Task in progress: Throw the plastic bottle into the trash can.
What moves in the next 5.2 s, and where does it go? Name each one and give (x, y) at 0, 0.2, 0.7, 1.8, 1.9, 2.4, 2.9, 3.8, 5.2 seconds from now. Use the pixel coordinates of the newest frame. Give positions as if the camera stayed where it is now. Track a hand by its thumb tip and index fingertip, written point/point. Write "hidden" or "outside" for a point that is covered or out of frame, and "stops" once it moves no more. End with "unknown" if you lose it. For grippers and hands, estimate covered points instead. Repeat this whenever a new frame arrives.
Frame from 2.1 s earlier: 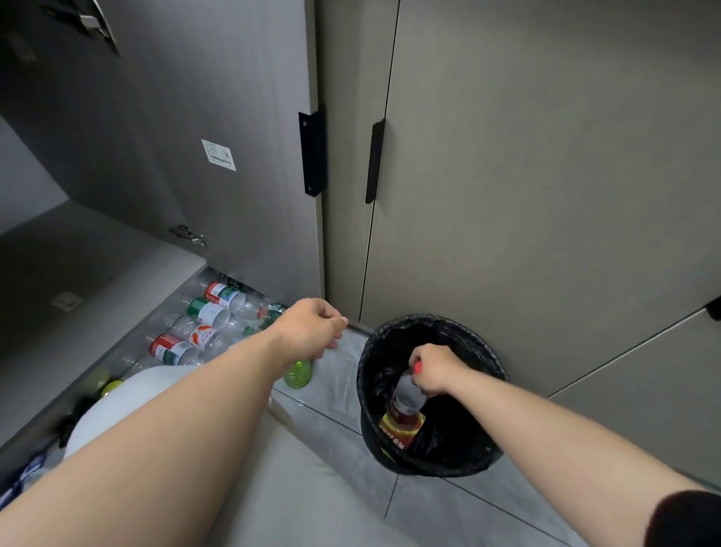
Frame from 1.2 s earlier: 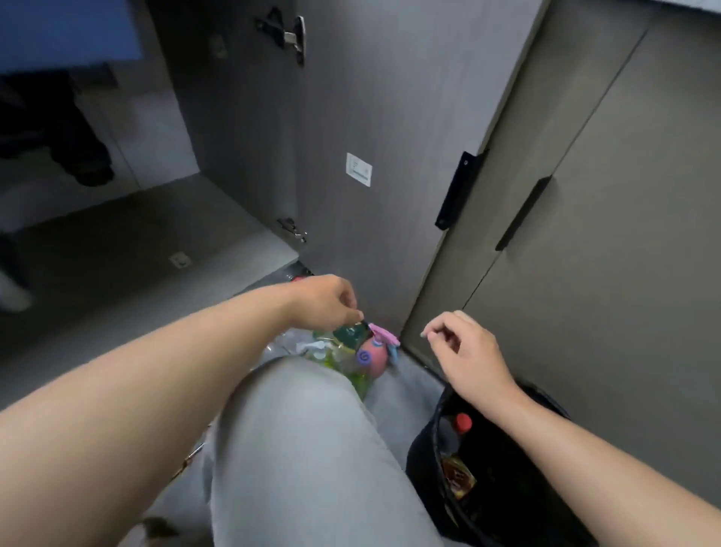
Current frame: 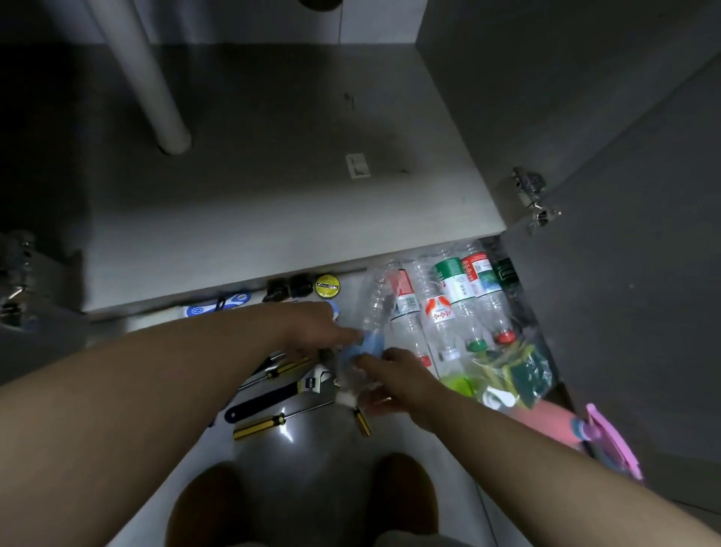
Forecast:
clear bottle with blue label and white cap: (366, 333) (347, 342) (313, 323) outside outside outside outside outside outside
water bottle with red-white label and red cap: (407, 312) (407, 312) (395, 308) outside outside outside outside outside outside
left hand: (365, 333)/(331, 335) (375, 344)/(352, 317) (342, 322)/(331, 311) outside outside outside outside outside outside
right hand: (348, 362)/(358, 368) (347, 390)/(343, 376) (380, 338)/(413, 310) outside outside outside outside outside outside

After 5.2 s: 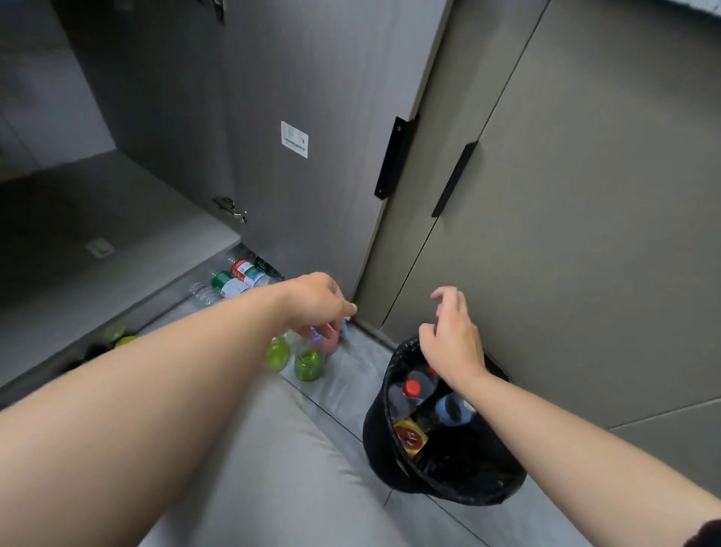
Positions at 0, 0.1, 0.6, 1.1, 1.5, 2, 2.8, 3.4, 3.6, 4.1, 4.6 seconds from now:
clear bottle with white-orange label and white cap: (206, 294) (206, 294) (206, 294) (205, 312) (129, 329) (102, 338) (130, 277) (369, 298) (372, 307) (374, 312) (382, 315)
water bottle with green-white label and green cap: (231, 286) (231, 286) (231, 286) (231, 286) (231, 286) (226, 289) (221, 273) (451, 356) (463, 416) (408, 431) (407, 436)
left hand: (354, 305)/(341, 317) (325, 289)/(313, 305) (131, 307)/(117, 333) (148, 336)/(143, 347) (143, 314)/(148, 334) (119, 322)/(128, 336) (164, 264)/(170, 281) (383, 287)/(373, 295) (390, 296)/(372, 308) (390, 300)/(373, 315) (396, 310)/(385, 318)
right hand: (431, 326)/(431, 301) (404, 314)/(403, 287) (236, 318)/(235, 306) (200, 325)/(226, 302) (140, 344)/(145, 351) (227, 308)/(246, 283) (223, 268)/(256, 265) (470, 332)/(478, 322) (469, 392)/(478, 374) (400, 408)/(408, 416) (402, 398)/(409, 400)

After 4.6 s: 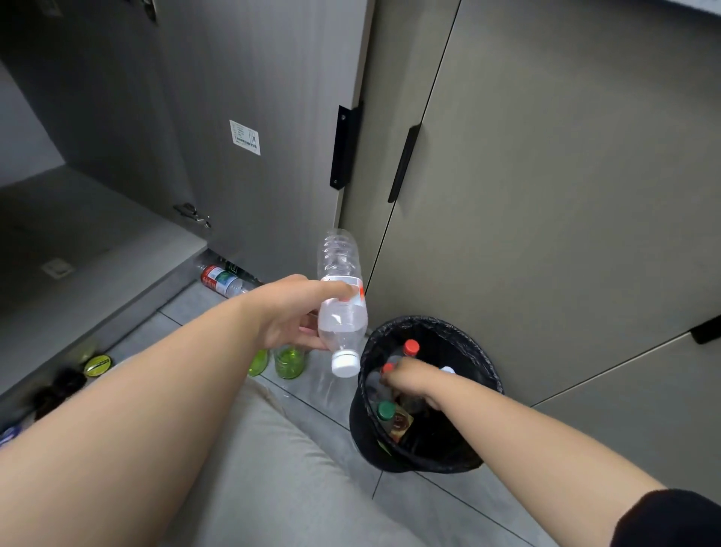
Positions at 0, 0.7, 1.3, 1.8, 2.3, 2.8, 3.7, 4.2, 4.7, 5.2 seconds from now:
clear bottle with white-orange label and white cap: (341, 301) (431, 317) (431, 420) (429, 421) (436, 420) stops
water bottle with red-white label and red cap: (226, 283) (226, 283) (226, 283) (226, 283) (226, 283) (226, 283) (158, 333) (146, 354) (149, 355) (127, 347)
clear bottle with dark green label and white cap: (238, 272) (238, 272) (238, 272) (238, 272) (238, 272) (238, 272) (238, 272) (234, 270) (225, 280) (197, 310)
left hand: (357, 295)/(350, 306) (353, 305)/(341, 316) (355, 319)/(344, 326) (359, 313)/(350, 320) (291, 280)/(283, 295) (101, 319)/(99, 325) (138, 333)/(138, 342) (135, 360)/(125, 359) (132, 361)/(125, 360) (100, 333)/(117, 352)
right hand: (379, 382)/(387, 383) (457, 329)/(457, 307) (442, 409)/(441, 389) (452, 400)/(453, 385) (369, 326)/(377, 327) (227, 300)/(233, 292) (131, 329)/(145, 349) (218, 300)/(232, 272) (222, 306)/(232, 268) (211, 303)/(199, 289)

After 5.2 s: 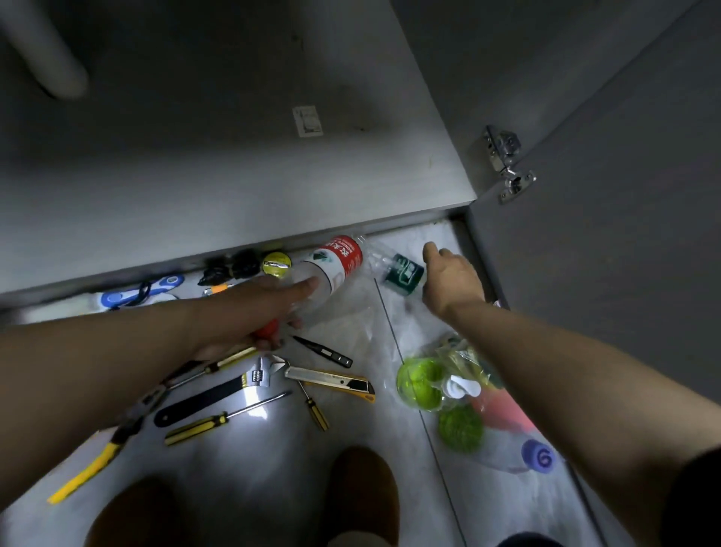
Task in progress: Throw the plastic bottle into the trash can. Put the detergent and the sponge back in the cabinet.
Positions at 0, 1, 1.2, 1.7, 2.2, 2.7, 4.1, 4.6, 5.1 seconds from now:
water bottle with red-white label and red cap: (318, 276) (333, 295) (476, 316) outside outside hidden outside outside outside
clear bottle with dark green label and white cap: (403, 274) (415, 277) (556, 290) outside outside outside outside stops
left hand: (319, 273)/(315, 298) (348, 312)/(316, 288) (503, 349)/(425, 297) outside outside outside outside outside outside
right hand: (432, 288)/(430, 258) (416, 291)/(449, 278) (564, 318)/(598, 303) unknown

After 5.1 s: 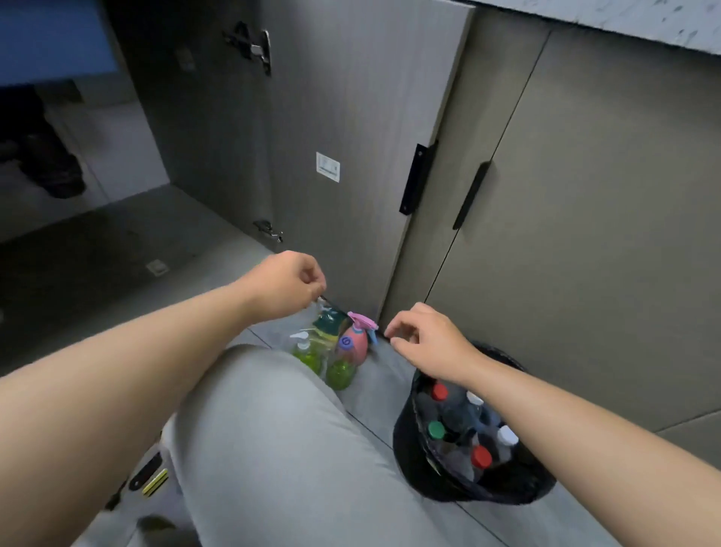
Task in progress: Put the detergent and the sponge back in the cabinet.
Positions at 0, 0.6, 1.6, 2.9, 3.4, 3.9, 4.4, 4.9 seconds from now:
pink spray bottle: (356, 342) (354, 339) (212, 318) (212, 322) (214, 325) (213, 326) (217, 327) (226, 319)
green detergent bottle with blue cap: (341, 365) (341, 365) (333, 362) (258, 275) (250, 273) (244, 273) (237, 273) (182, 257)
left hand: (322, 285)/(321, 293) (256, 322)/(260, 325) (220, 302)/(204, 288) (209, 295)/(194, 296) (210, 298)/(198, 301) (211, 300)/(197, 302) (215, 302)/(200, 301) (233, 306)/(216, 296)
right hand: (396, 342)/(390, 340) (361, 322)/(367, 323) (341, 357)/(338, 348) (272, 256)/(267, 256) (270, 255)/(266, 256) (277, 255)/(272, 255) (271, 257)/(266, 258) (213, 258)/(220, 268)

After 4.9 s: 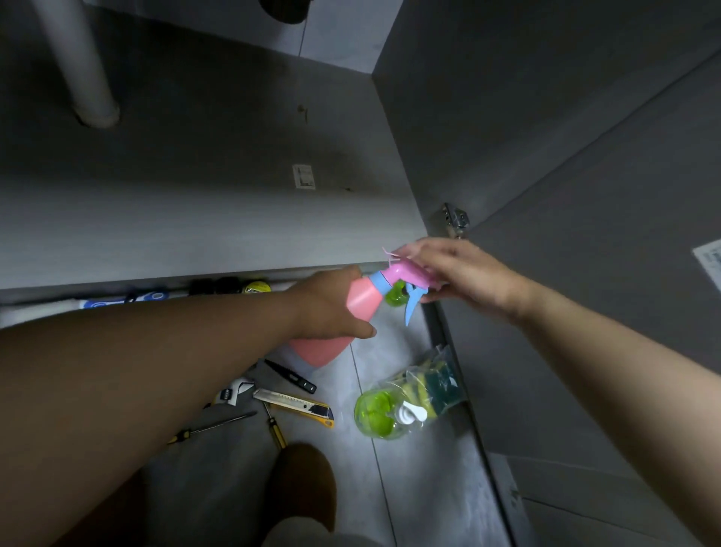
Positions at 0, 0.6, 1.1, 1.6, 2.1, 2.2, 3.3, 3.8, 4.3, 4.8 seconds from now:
pink spray bottle: (344, 315) (420, 321) stops
green soap bottle with white pump: (383, 413) (383, 413) (383, 413) (383, 406) (365, 295) (367, 287) (375, 286) stops
clear bag of green-yellow sponges: (435, 385) (435, 385) (435, 385) (435, 385) (435, 385) (435, 385) (398, 365) (385, 354) (390, 341) (389, 335)
left hand: (379, 332)/(362, 294) (343, 328)/(339, 312) (344, 345)/(342, 330) (346, 357)/(345, 344) (315, 347)/(318, 341) (312, 350)/(315, 345) (390, 371)/(365, 345) (372, 351)/(364, 322) (371, 326)/(375, 310) (381, 342)/(362, 319)
right hand: (406, 252)/(397, 265) (440, 300)/(454, 303) (451, 303)/(466, 297) (409, 388)/(409, 390) (392, 285)/(391, 286) (396, 275)/(390, 271) (399, 366)/(412, 386) (400, 364)/(406, 383) (392, 342)/(382, 363) (406, 348)/(423, 373)

